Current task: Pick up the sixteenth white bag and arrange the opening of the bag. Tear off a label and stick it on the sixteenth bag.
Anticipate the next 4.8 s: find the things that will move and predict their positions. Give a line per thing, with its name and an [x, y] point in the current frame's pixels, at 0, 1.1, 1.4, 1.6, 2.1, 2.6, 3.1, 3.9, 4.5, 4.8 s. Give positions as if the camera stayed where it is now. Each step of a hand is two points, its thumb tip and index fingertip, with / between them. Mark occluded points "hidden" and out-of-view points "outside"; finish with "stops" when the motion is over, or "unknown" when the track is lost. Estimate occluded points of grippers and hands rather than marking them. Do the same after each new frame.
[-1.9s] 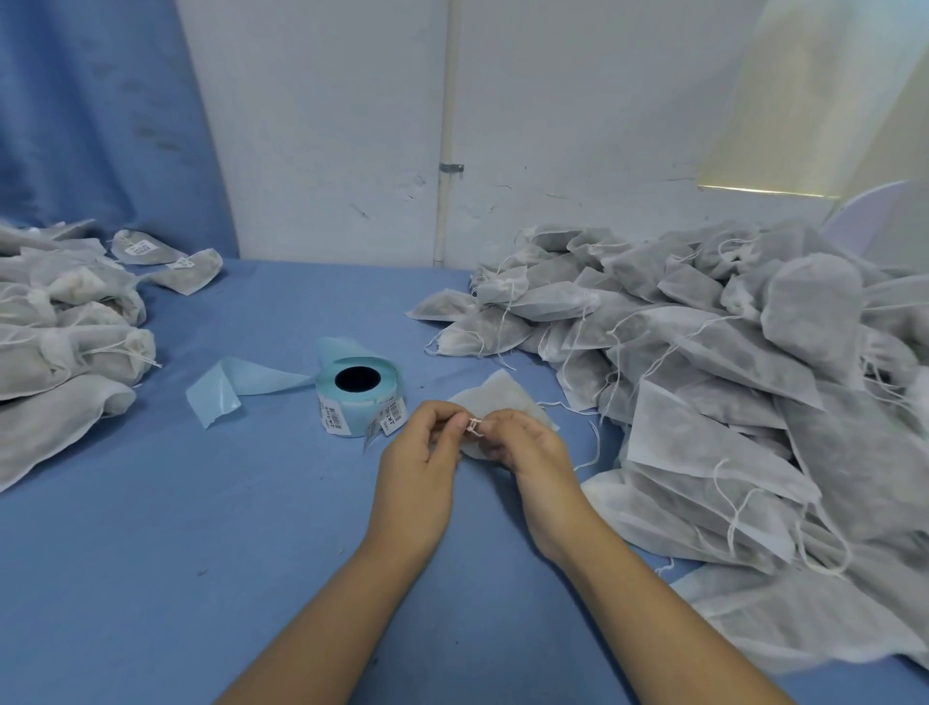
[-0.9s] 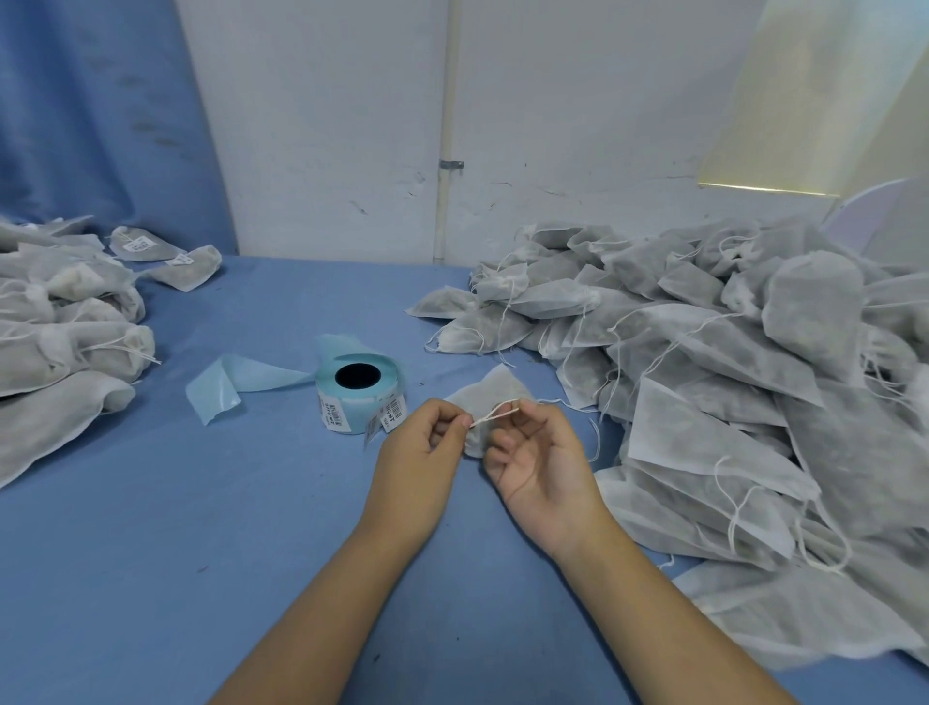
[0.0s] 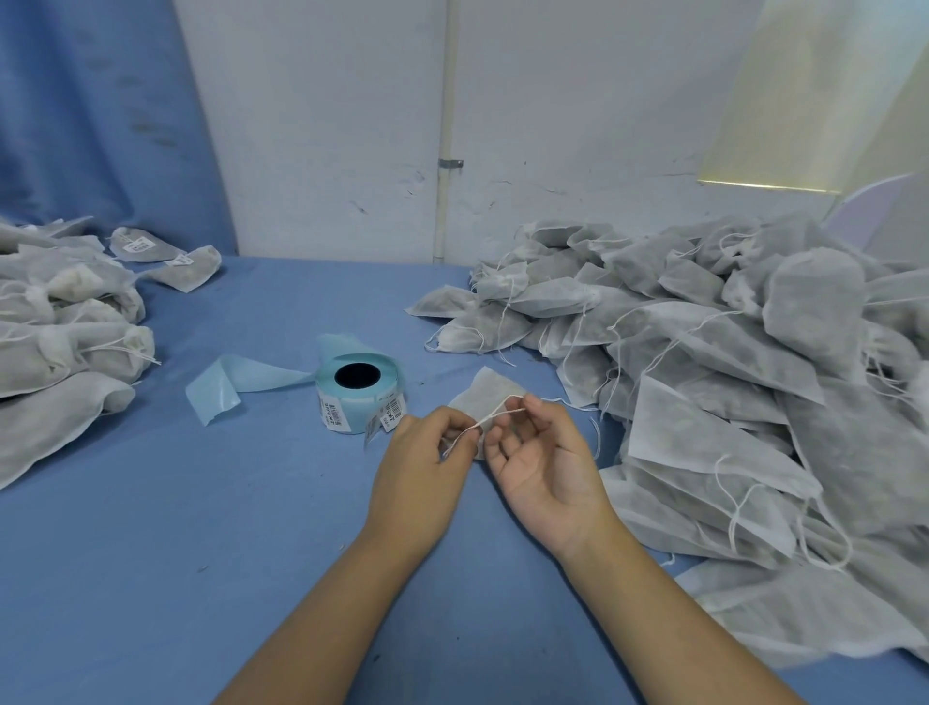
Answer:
white drawstring bag: [483, 404] [444, 402] [446, 400] [435, 393] [349, 444] [339, 429] [322, 432] [354, 448] [321, 433] [359, 457]
left hand: [475, 430]/[480, 430] [388, 395]/[396, 351] [460, 390]/[396, 350] [443, 377]/[367, 341] [336, 421]/[326, 431] [322, 416]/[325, 412] [304, 421]/[322, 396] [342, 431]/[348, 428] [304, 425]/[328, 404] [347, 451]/[376, 383]
right hand: [516, 400]/[514, 401] [478, 410]/[486, 411] [480, 409]/[486, 411] [473, 413]/[476, 414] [440, 409]/[441, 403] [395, 407]/[408, 398] [401, 399]/[409, 399] [397, 411]/[396, 406] [395, 414]/[392, 384] [394, 417]/[398, 410]

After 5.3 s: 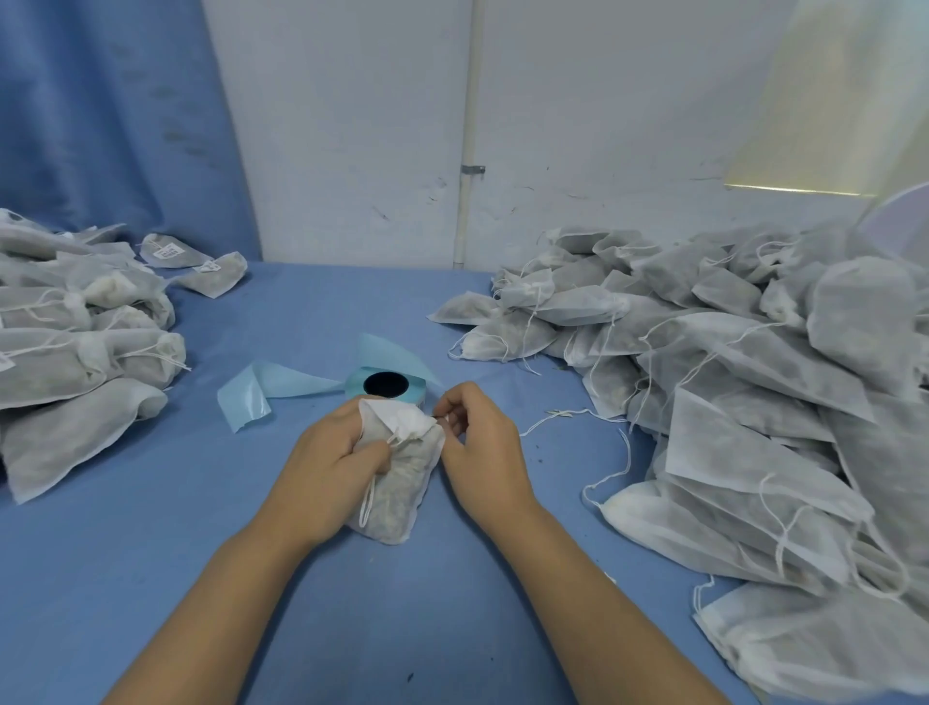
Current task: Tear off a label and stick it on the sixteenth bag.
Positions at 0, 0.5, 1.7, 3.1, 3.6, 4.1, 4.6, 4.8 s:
white drawstring bag: [396, 468] [399, 469] [404, 473] [398, 395] [400, 378] [415, 393] [478, 371] [477, 376]
white barcode label: hidden hidden [430, 406] [500, 403] [454, 425] [418, 446] [473, 410] [471, 415]
left hand: [384, 457]/[409, 428] [385, 462]/[412, 434] [397, 460]/[413, 430] [404, 385]/[392, 377] [412, 374]/[400, 378] [405, 364]/[418, 381] [455, 412]/[458, 413] [463, 402]/[466, 412]
right hand: [440, 421]/[435, 419] [438, 411]/[435, 395] [433, 410]/[433, 404] [494, 404]/[498, 407] [440, 413]/[440, 434] [422, 421]/[440, 407] [485, 394]/[485, 393] [481, 400]/[480, 395]

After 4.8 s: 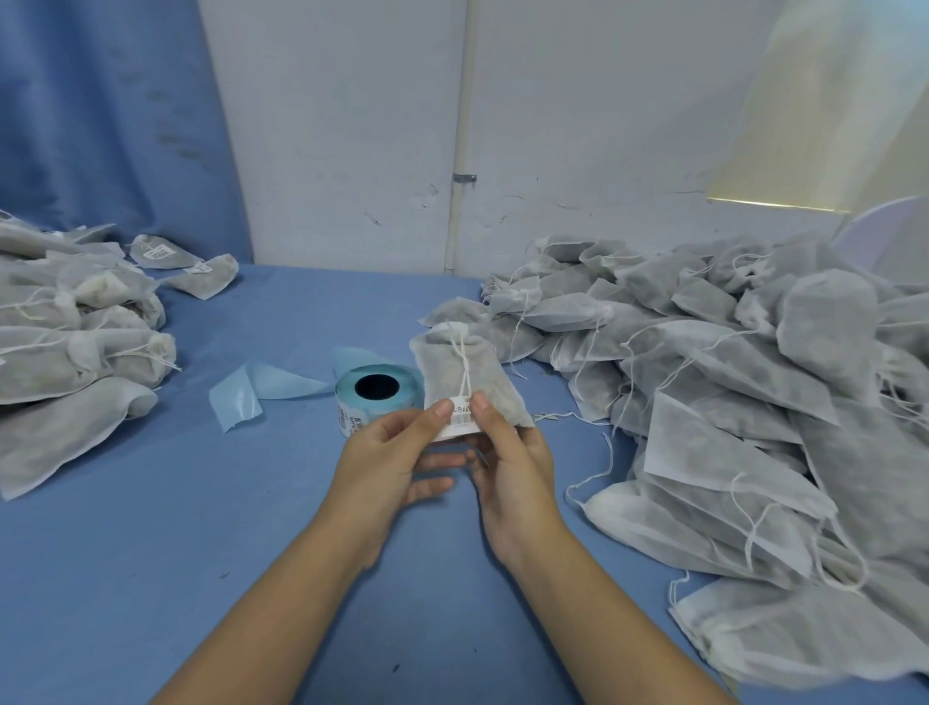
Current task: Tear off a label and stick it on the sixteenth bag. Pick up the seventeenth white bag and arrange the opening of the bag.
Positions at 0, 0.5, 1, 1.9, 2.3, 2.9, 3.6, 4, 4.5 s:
white drawstring bag: [464, 378] [444, 387] [443, 374] hidden hidden hidden hidden hidden hidden
white drawstring bag: [726, 462] [726, 462] [726, 462] [726, 462] [739, 460] [516, 412] [528, 373] [509, 411] [517, 412]
white barcode label: [459, 416] [444, 424] [436, 413] hidden hidden hidden hidden hidden hidden
left hand: [450, 402]/[453, 413] [440, 395]/[455, 462] [430, 408]/[438, 420] [560, 393]/[594, 383] [686, 423]/[654, 399] [458, 379]/[475, 376] [479, 415]/[488, 430] [479, 410]/[480, 437] [477, 460]/[491, 414]
right hand: [469, 401]/[468, 397] [450, 397]/[465, 414] [479, 387]/[461, 401] unknown

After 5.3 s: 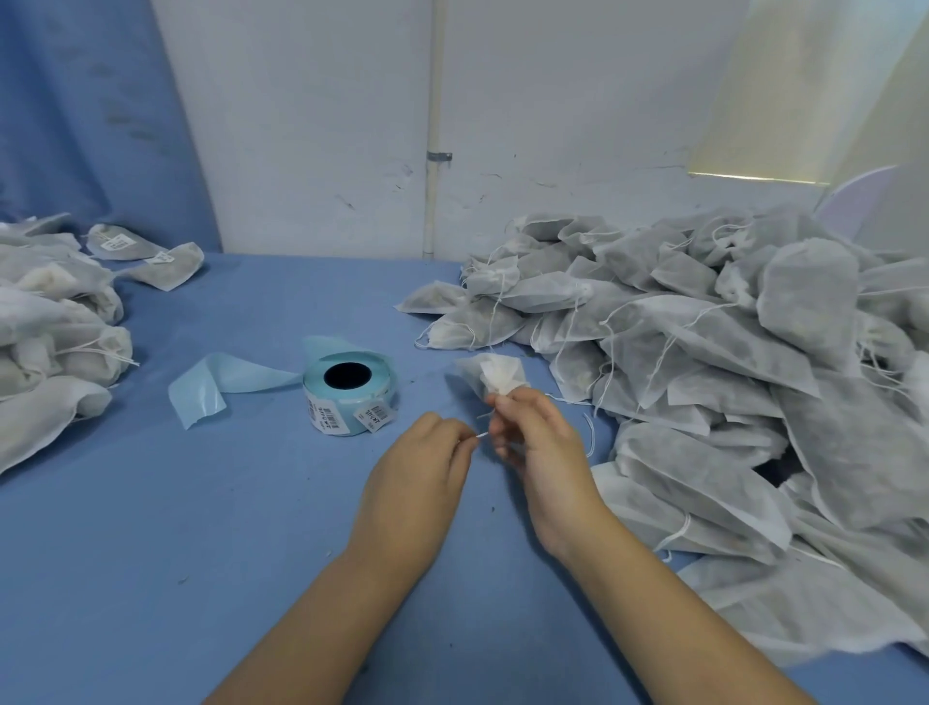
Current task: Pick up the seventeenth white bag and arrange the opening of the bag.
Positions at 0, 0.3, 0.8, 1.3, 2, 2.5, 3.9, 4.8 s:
white drawstring bag: [491, 378] [488, 391] [470, 379] [463, 403] [480, 418] [488, 402] [471, 421] [448, 395]
left hand: [469, 431]/[472, 433] [456, 442]/[451, 445] [467, 418]/[496, 399] [485, 426]/[495, 434] [450, 411]/[468, 414] [461, 415]/[476, 428] [450, 429]/[454, 417] [426, 386]/[414, 358]
right hand: [496, 402]/[495, 410] [499, 410]/[499, 427] [501, 440]/[478, 376] [495, 410]/[485, 388] [463, 425]/[461, 430] [476, 418]/[477, 421] [512, 423]/[517, 422] [469, 415]/[484, 416]

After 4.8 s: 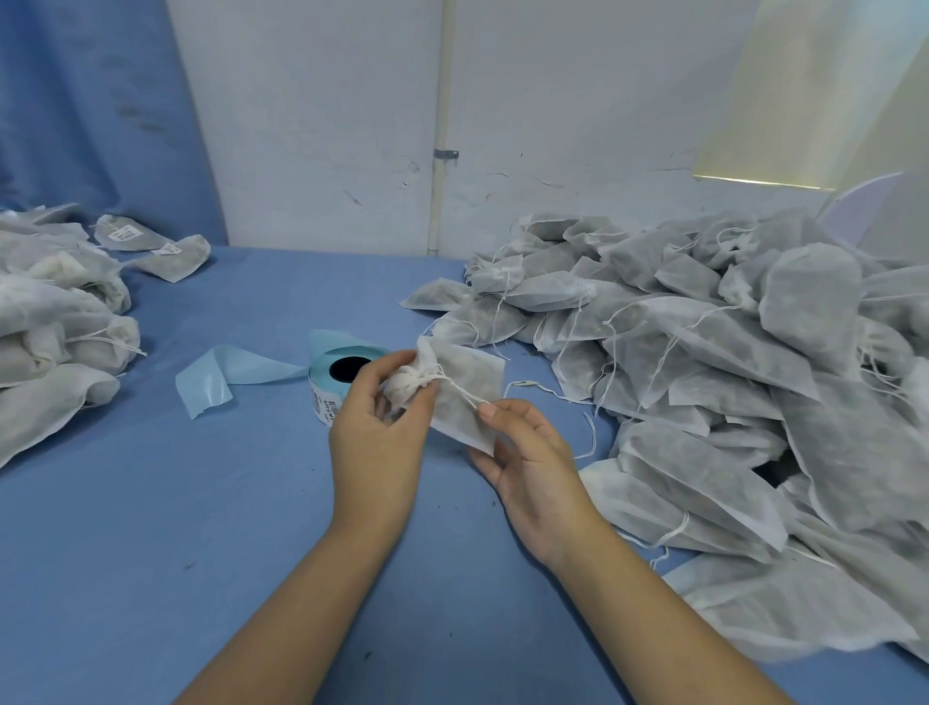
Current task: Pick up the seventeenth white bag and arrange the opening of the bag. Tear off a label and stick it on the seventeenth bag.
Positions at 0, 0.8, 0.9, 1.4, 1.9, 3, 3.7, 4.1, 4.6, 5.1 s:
white drawstring bag: [453, 390] [438, 410] [439, 408] [429, 380] [365, 382] [347, 446] [362, 437] [365, 390] [370, 387] [394, 403]
white barcode label: hidden hidden hidden hidden hidden [387, 409] [439, 402] [424, 410] [416, 420] [405, 439]
left hand: [431, 380]/[420, 352] [390, 378]/[405, 355] [436, 367]/[408, 355] [443, 364]/[437, 360] [371, 367]/[366, 355] [322, 435]/[362, 398] [337, 426]/[375, 384] [372, 377]/[376, 369] [373, 369]/[385, 370] [397, 363]/[410, 383]
right hand: [473, 411]/[488, 411] [463, 415]/[467, 416] [462, 413]/[470, 415] [459, 399]/[475, 405] [417, 404]/[428, 392] [389, 413]/[405, 388] [445, 402]/[441, 399] [430, 402]/[432, 412] [419, 407]/[418, 427] [406, 418]/[409, 419]

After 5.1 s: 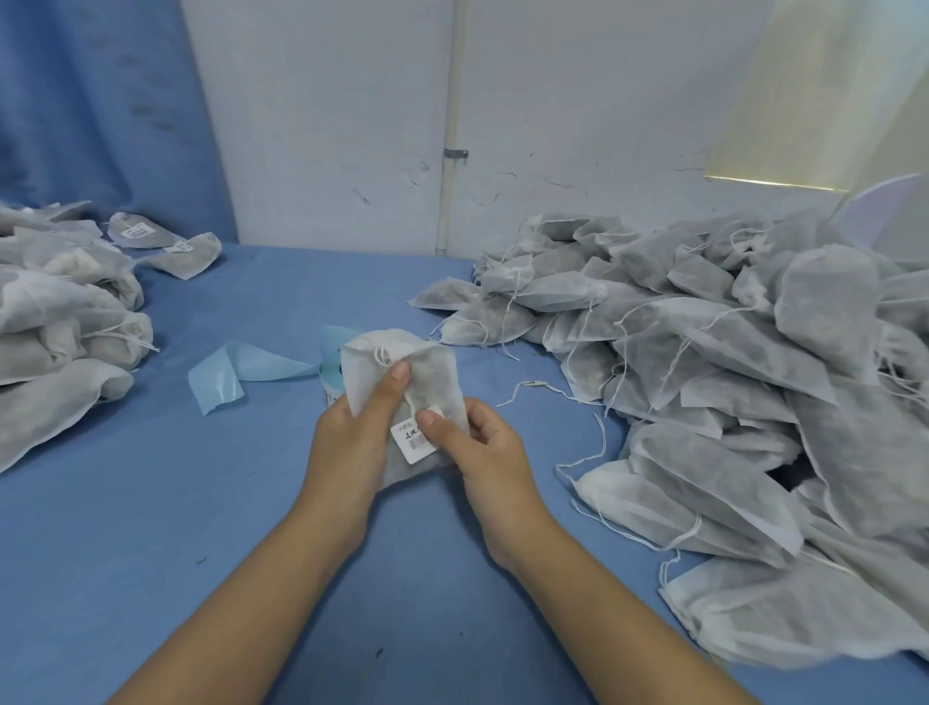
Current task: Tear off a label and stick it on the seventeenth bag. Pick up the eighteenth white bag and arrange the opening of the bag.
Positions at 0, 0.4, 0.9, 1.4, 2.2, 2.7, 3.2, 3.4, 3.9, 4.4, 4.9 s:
white drawstring bag: [404, 401] [438, 385] [437, 389] [360, 321] [216, 317] stops
white drawstring bag: [716, 484] [716, 484] [716, 484] [716, 484] [716, 484] [603, 412] [496, 343] [472, 350] [530, 366] [489, 377] [508, 379]
white barcode label: [415, 438] [444, 407] [446, 412] [379, 333] [238, 313] stops
left hand: [409, 362]/[422, 382] [444, 405]/[446, 402] [421, 389]/[447, 408] [382, 352]/[385, 360] [703, 454]/[718, 408] unknown
right hand: [417, 417]/[420, 418] [456, 389]/[443, 397] [460, 388]/[450, 412] [484, 383]/[468, 394] unknown

